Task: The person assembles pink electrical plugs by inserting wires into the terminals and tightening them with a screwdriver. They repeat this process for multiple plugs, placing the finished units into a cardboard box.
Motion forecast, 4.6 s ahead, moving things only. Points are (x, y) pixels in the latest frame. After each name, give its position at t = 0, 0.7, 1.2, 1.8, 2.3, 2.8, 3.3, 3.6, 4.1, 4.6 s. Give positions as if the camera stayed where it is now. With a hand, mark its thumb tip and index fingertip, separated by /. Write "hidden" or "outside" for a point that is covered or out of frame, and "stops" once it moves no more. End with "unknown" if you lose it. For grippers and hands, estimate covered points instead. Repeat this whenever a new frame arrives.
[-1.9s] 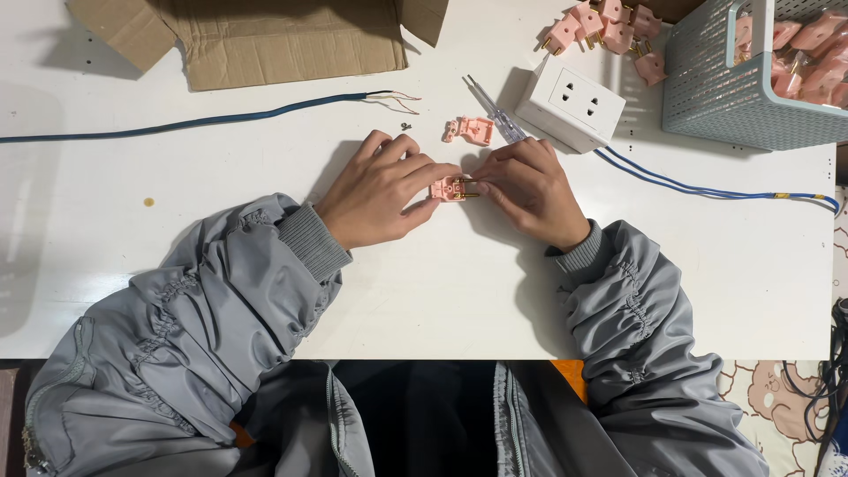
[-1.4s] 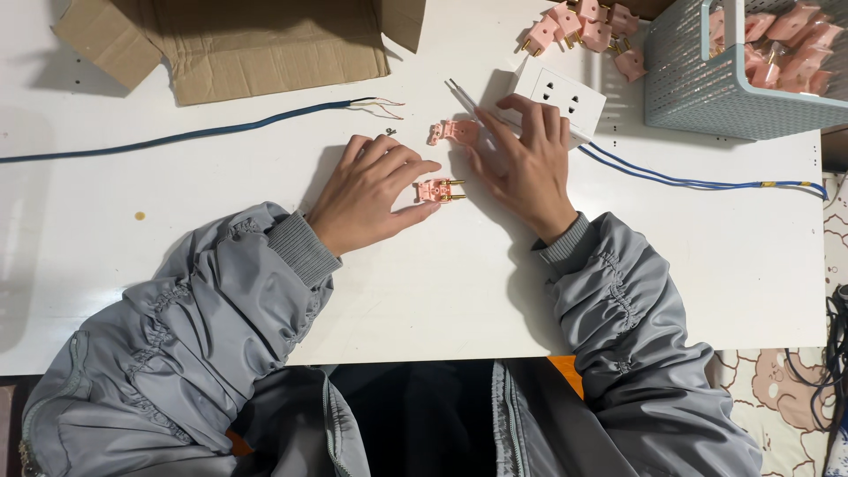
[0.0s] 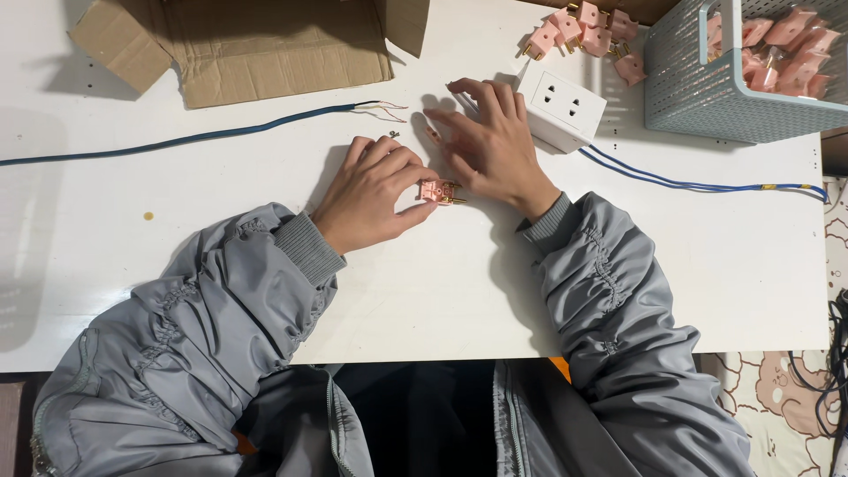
clear-handled screwdriver: (478, 118) (478, 118) (478, 118) (481, 120) (493, 119) (542, 134) (496, 173) (493, 176) (495, 173) (488, 175)
small pink plastic insert: (433, 134) (448, 192) (446, 191) (445, 192) (447, 194) hidden hidden hidden hidden hidden
right hand: (454, 153)/(430, 112) (452, 204)/(456, 180) (450, 201)/(454, 176) (499, 146)/(507, 129) (499, 142)/(511, 126) (542, 139)/(549, 125) (497, 180)/(501, 159) (486, 186)/(500, 167) (484, 184)/(505, 166) (476, 186)/(501, 152)

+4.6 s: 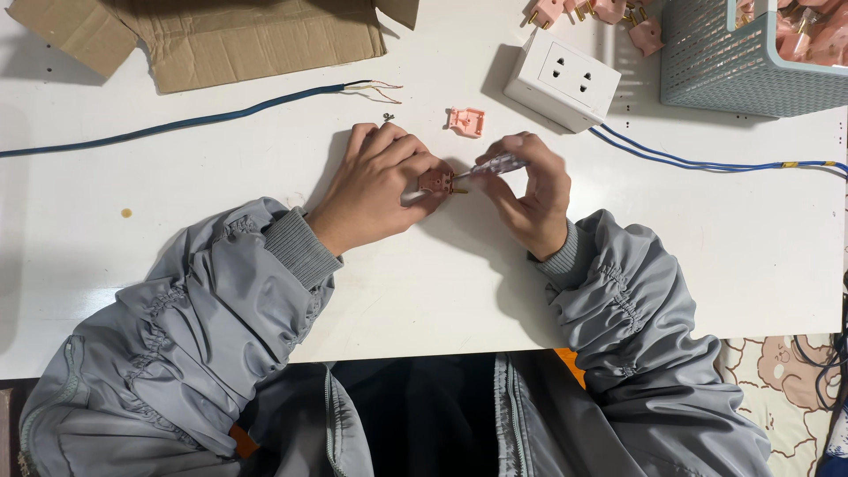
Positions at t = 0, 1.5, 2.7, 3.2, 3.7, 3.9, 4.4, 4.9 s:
clear-handled screwdriver: (490, 167) (472, 177) (473, 182) (479, 179) (474, 182) (500, 154) (499, 97) (487, 99)
left hand: (445, 195)/(438, 174) (447, 196)/(441, 173) (448, 195)/(440, 172) (448, 197)/(440, 175) (448, 198)/(441, 174) (441, 190)/(436, 162) (430, 186)/(427, 156) (427, 184)/(425, 157)
right hand: (477, 176)/(505, 139) (484, 178)/(486, 163) (487, 190)/(480, 167) (508, 190)/(491, 161) (474, 184)/(476, 156) (517, 152)/(537, 133) (516, 123)/(515, 105) (472, 132)/(482, 108)

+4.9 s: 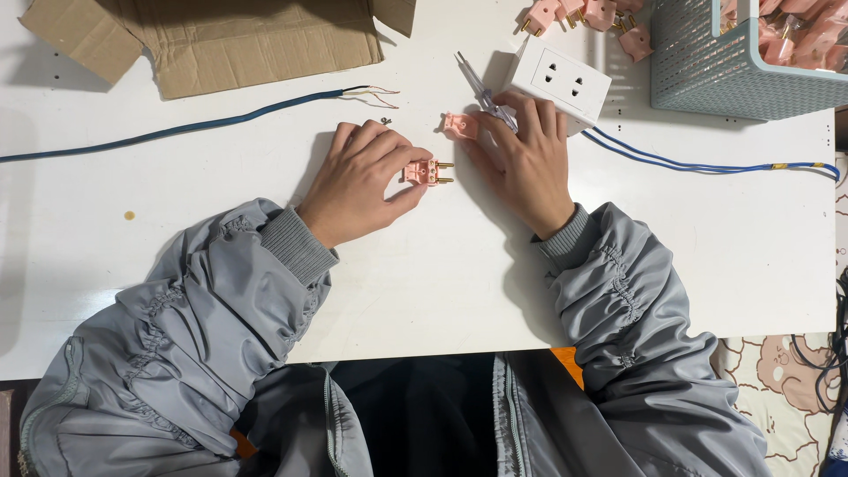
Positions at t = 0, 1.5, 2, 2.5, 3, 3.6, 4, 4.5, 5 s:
pink plug cover: (461, 126) (465, 137) (442, 164) (431, 161) (420, 170) (418, 167) (420, 167) (426, 174) (427, 171)
left hand: (424, 186)/(422, 161) (418, 180)/(410, 155) (422, 168)/(413, 167) (416, 165)/(405, 163) (405, 183)/(394, 160) (409, 180)/(397, 161) (406, 178)/(398, 148) (420, 174)/(411, 164) (411, 179)/(403, 160)
right hand: (468, 136)/(477, 113) (471, 153)/(478, 107) (451, 181)/(464, 134) (441, 179)/(442, 136) (429, 187)/(425, 165) (430, 188)/(422, 172) (435, 185)/(431, 165) (441, 189)/(445, 161) (444, 181)/(448, 164)

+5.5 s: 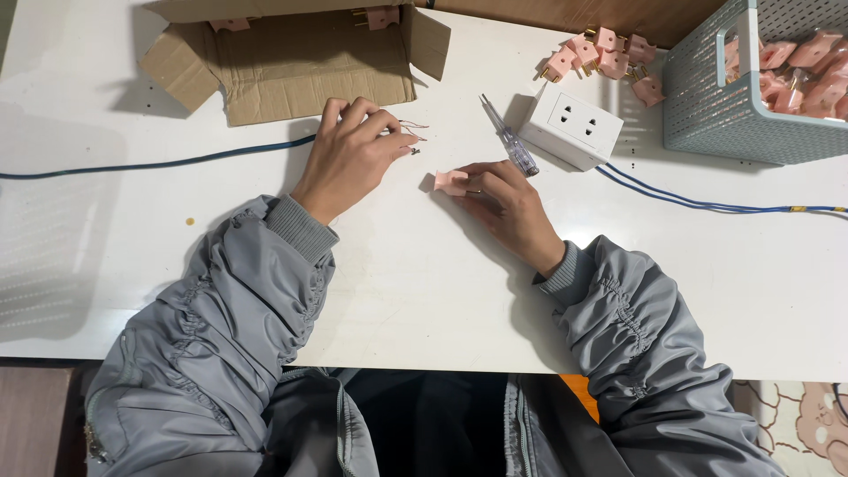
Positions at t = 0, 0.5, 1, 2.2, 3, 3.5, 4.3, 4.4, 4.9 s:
pink plug body with brass prongs: (452, 183) (448, 187) (447, 185) (448, 190) (390, 108) (429, 142) (429, 149) (430, 150) (415, 128)
pink plug cover: (452, 180) (448, 184) (447, 182) (448, 188) (388, 106) (429, 142) (429, 149) (430, 150) (415, 128)
small metal screw: (415, 151) hidden hidden hidden (419, 145) (443, 149) (436, 155) (432, 151) (414, 131)
left hand: (409, 145)/(404, 146) (418, 148)/(403, 146) (446, 179)/(433, 171) (442, 207)/(453, 183) (398, 128)/(381, 109) (427, 152)/(427, 139) (433, 171)/(431, 146) (434, 172)/(433, 147) (415, 147)/(412, 134)
right hand: (460, 195)/(461, 186) (457, 202)/(456, 189) (453, 205)/(457, 190) (462, 207)/(472, 191) (416, 161)/(419, 152) (444, 152)/(447, 149) (438, 156)/(447, 151) (439, 155)/(457, 144) (502, 148)/(512, 133)

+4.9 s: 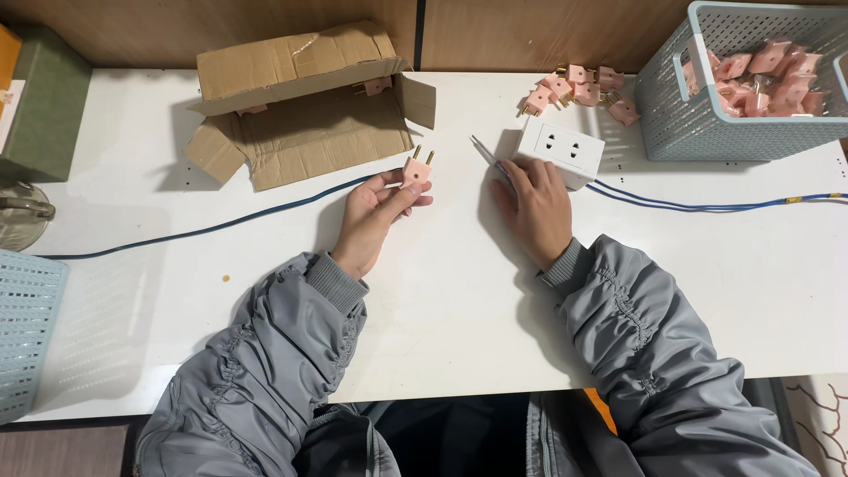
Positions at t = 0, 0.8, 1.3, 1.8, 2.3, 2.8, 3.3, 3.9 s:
pink plug body with brass prongs: (416, 172) (411, 173) (414, 177) (411, 177) (413, 176) (414, 177) (409, 173) (433, 184)
pink plug cover: (416, 172) (411, 173) (414, 177) (411, 177) (413, 176) (414, 177) (409, 173) (433, 184)
clear-handled screwdriver: (496, 163) (473, 197) (467, 205) (462, 202) stops
left hand: (418, 188)/(415, 177) (416, 187)/(408, 172) (417, 193)/(407, 179) (416, 191)/(403, 178) (417, 190)/(404, 176) (416, 190)/(405, 175) (404, 183)/(402, 167) (428, 193)/(429, 192)
right hand: (497, 179)/(504, 164) (472, 201)/(471, 188) (467, 208)/(468, 198) (468, 207)/(466, 197) (459, 215)/(464, 209) (465, 213)/(465, 202) stops

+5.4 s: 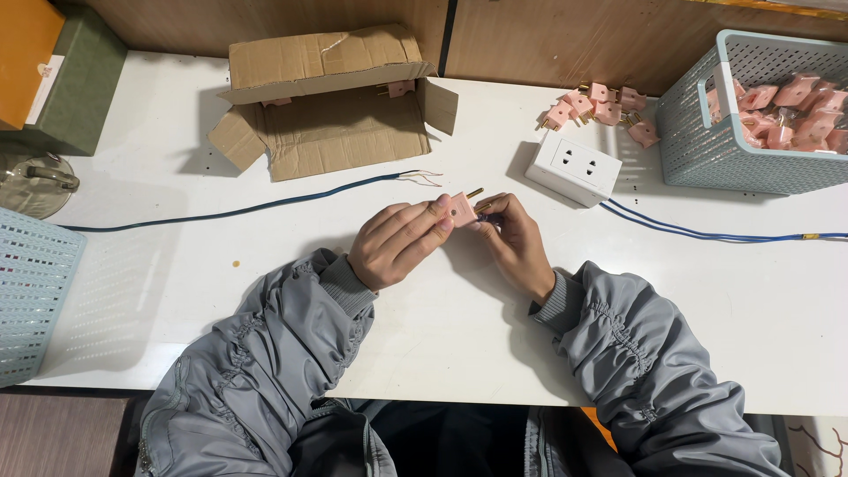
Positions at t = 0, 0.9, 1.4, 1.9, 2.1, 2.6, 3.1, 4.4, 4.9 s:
pink plug body with brass prongs: (460, 209) (455, 205) (454, 201) (449, 190) (449, 190) (430, 173) (424, 169) (429, 177) (431, 180)
pink plug cover: (460, 209) (455, 205) (454, 201) (449, 190) (449, 190) (430, 173) (424, 169) (429, 177) (431, 180)
left hand: (449, 224)/(451, 222) (446, 218)/(447, 219) (448, 209)/(447, 212) (437, 193)/(440, 201) (437, 192)/(441, 200) (430, 189)/(414, 174) (422, 181)/(418, 165) (428, 195)/(415, 189) (428, 197)/(419, 192)
right hand: (477, 223)/(483, 215) (469, 229)/(478, 208) (477, 217)/(470, 210) (471, 222)/(470, 212) (471, 221)/(469, 212) (474, 219)/(470, 207) (488, 216)/(488, 194) (476, 218)/(478, 205) (475, 216)/(466, 217)

